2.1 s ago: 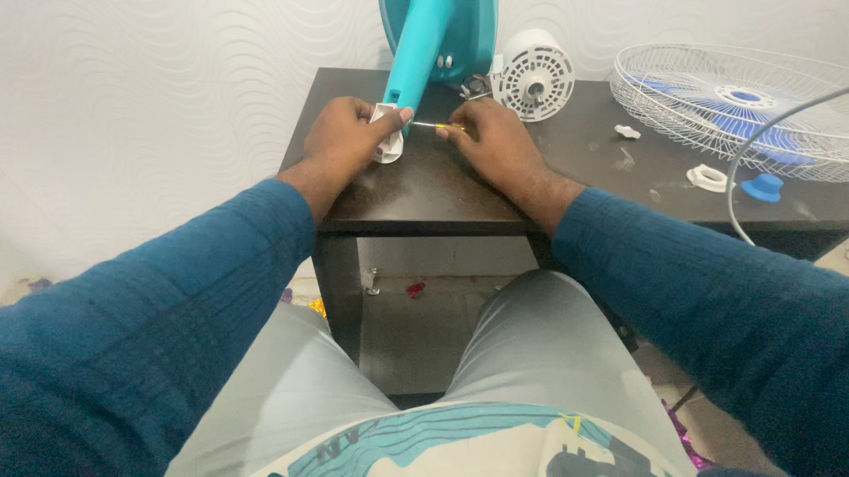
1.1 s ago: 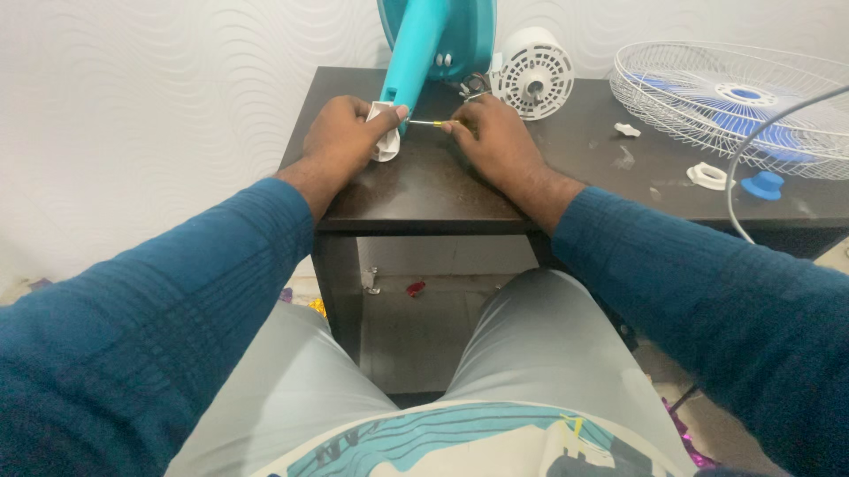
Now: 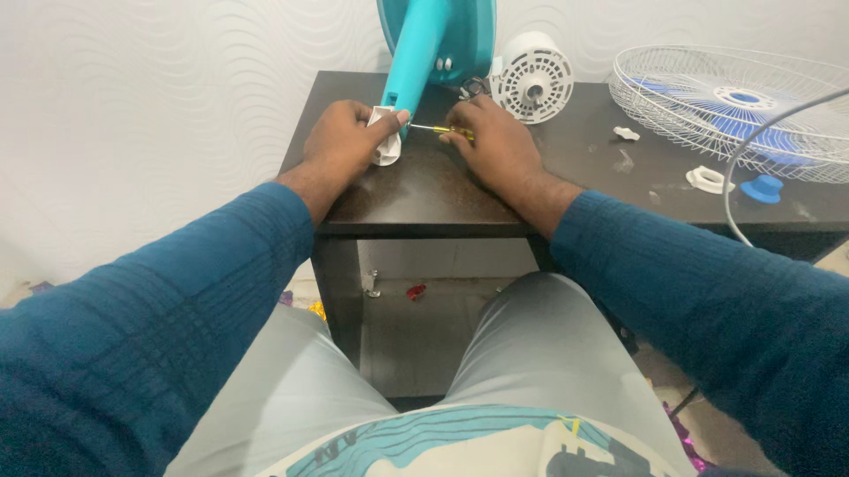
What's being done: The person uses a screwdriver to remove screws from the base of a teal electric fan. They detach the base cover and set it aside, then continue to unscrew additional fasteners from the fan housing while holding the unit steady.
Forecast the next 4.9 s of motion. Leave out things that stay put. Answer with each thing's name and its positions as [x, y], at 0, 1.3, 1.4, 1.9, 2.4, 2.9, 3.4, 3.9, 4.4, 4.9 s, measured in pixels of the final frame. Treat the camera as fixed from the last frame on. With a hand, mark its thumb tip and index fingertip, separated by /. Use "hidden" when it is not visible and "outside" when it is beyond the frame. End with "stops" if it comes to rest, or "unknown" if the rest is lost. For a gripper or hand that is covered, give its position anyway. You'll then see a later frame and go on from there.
yellow-handled screwdriver: [444, 130] [442, 133] [442, 131] [443, 131] [450, 110] [426, 119] stops
right hand: [443, 140]/[454, 126] [438, 143]/[449, 128] [436, 144]/[446, 129] [446, 142]/[451, 128] [432, 125]/[438, 125] [418, 125]/[428, 125] stops

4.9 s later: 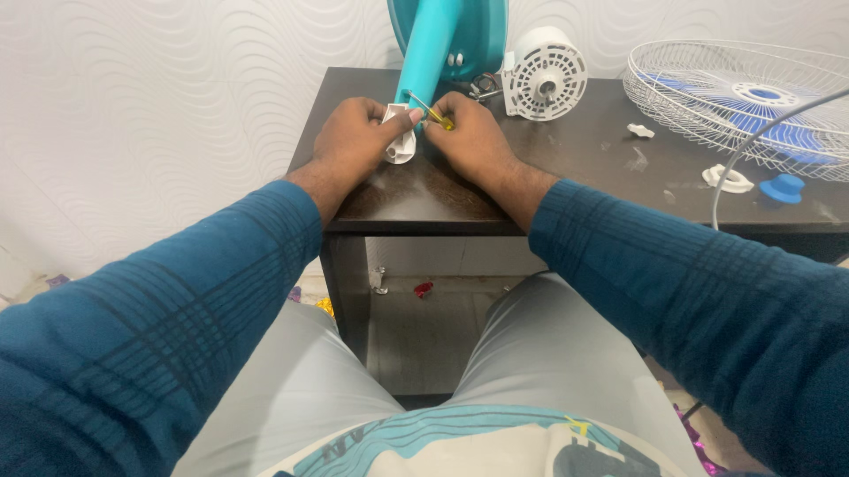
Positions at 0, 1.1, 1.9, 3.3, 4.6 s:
yellow-handled screwdriver: [435, 114] [453, 98] [596, 126] [608, 128] [542, 136]
long metal screw: hidden [431, 121] hidden hidden [646, 154]
left hand: [419, 112]/[389, 125] [418, 114]/[386, 124] [416, 116]/[383, 120] [412, 115]/[370, 103] [363, 96]/[376, 95]
right hand: [427, 125]/[439, 123] [447, 120]/[448, 122] [587, 147]/[600, 135] [602, 144]/[616, 129] [549, 149]/[546, 135]

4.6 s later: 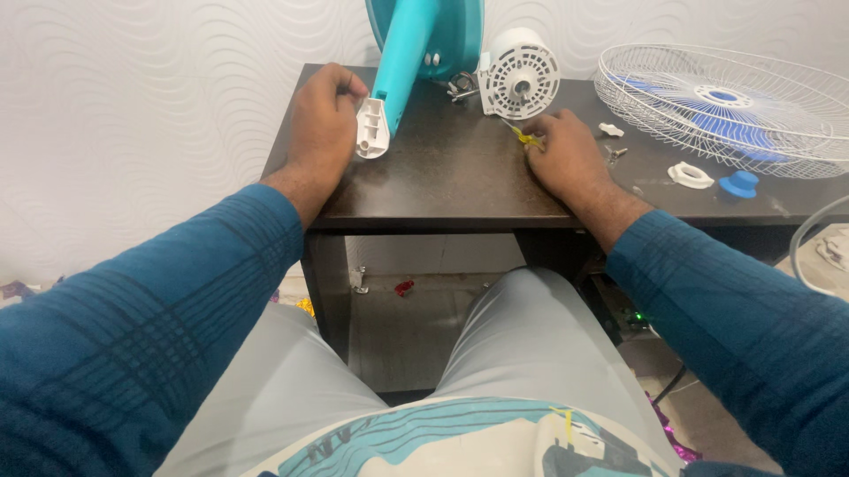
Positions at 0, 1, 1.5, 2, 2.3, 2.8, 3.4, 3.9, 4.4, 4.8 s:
white plastic neck bracket: [371, 129] [387, 145] hidden hidden hidden [387, 145] stops
left hand: [344, 94]/[358, 93] [409, 107]/[407, 70] [424, 119]/[424, 76] [434, 126]/[429, 84] [423, 116]/[401, 89] [399, 104]/[393, 79] [396, 106]/[391, 84] stops
right hand: [530, 148]/[527, 135] [409, 151]/[421, 117] [413, 140]/[414, 114] [423, 140]/[424, 129] [481, 129]/[489, 124] [626, 133]/[631, 129] [637, 148]/[632, 149] [627, 149]/[626, 145] [626, 150]/[631, 148] [609, 149]/[616, 144]

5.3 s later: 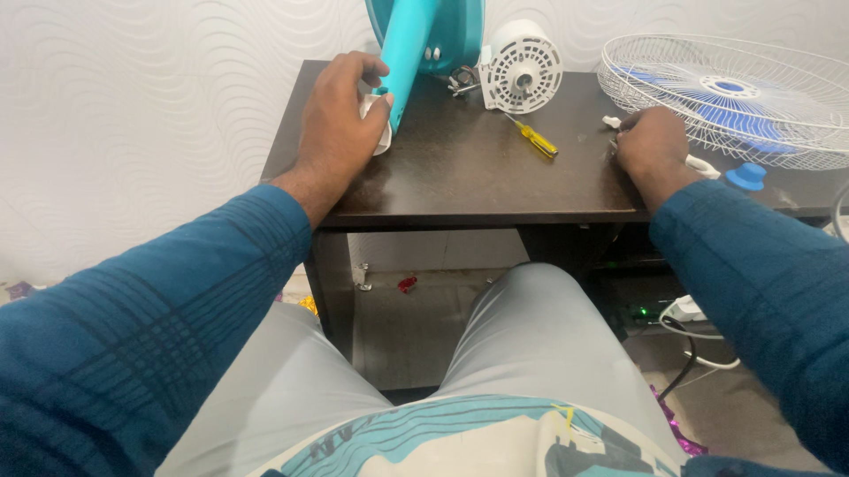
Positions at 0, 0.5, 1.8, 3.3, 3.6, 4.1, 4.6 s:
left hand: [386, 99]/[380, 72] [403, 119]/[368, 84] [393, 131]/[385, 78] [378, 117]/[388, 91] [381, 115]/[394, 86] [381, 114]/[379, 104] [368, 110]/[374, 98]
right hand: [621, 137]/[623, 128] [615, 122]/[617, 115] [513, 145]/[524, 130] [512, 146]/[521, 131] stops

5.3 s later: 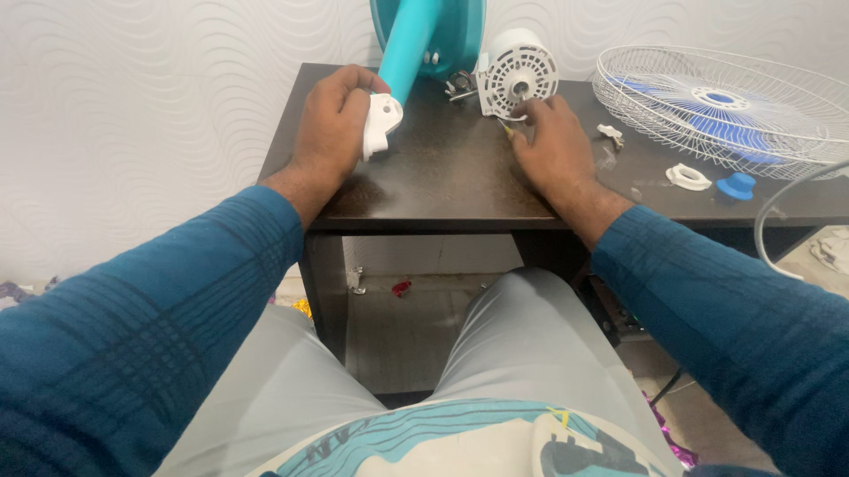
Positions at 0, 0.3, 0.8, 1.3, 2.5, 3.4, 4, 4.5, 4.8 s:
white plastic neck bracket: [379, 125] [395, 129] [422, 122] [427, 140] [614, 128] [623, 149] [627, 151] stops
left hand: [359, 95]/[385, 96] [385, 102]/[385, 84] [408, 107]/[409, 90] [411, 125]/[406, 124] [402, 122]/[397, 125] stops
right hand: [513, 136]/[517, 118] [483, 134]/[479, 113] [433, 150]/[438, 107] [451, 152]/[442, 122] [619, 141]/[640, 136] [635, 163]/[658, 155] [631, 154]/[651, 155] [646, 146]/[661, 156] [639, 137]/[648, 153]

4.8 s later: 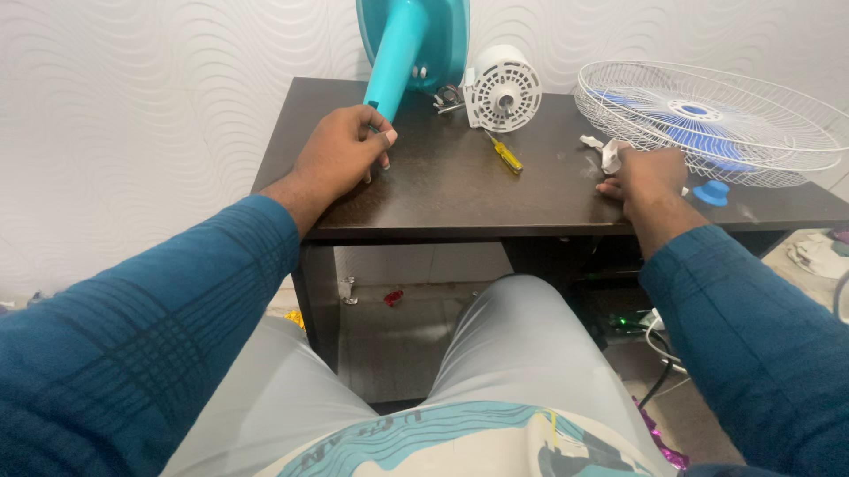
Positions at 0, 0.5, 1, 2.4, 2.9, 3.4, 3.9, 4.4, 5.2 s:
white plastic neck bracket: [613, 156] [622, 155] [616, 153] [609, 150] [602, 150] [611, 149] [614, 152] [614, 149] [632, 139]
left hand: [392, 134]/[389, 138] [392, 134]/[388, 138] [391, 133]/[388, 137] [391, 134]/[388, 138] [392, 133]/[388, 138] [392, 134]/[388, 139] [392, 132]/[388, 138] [392, 131]/[387, 136] [358, 110]/[338, 92]
right hand: [621, 147]/[630, 162] [626, 148]/[639, 155] [620, 150]/[635, 155] [620, 152]/[617, 165] [621, 146]/[617, 163] [627, 142]/[635, 153] [630, 143]/[639, 150] [615, 148]/[623, 150] [492, 139]/[509, 132]

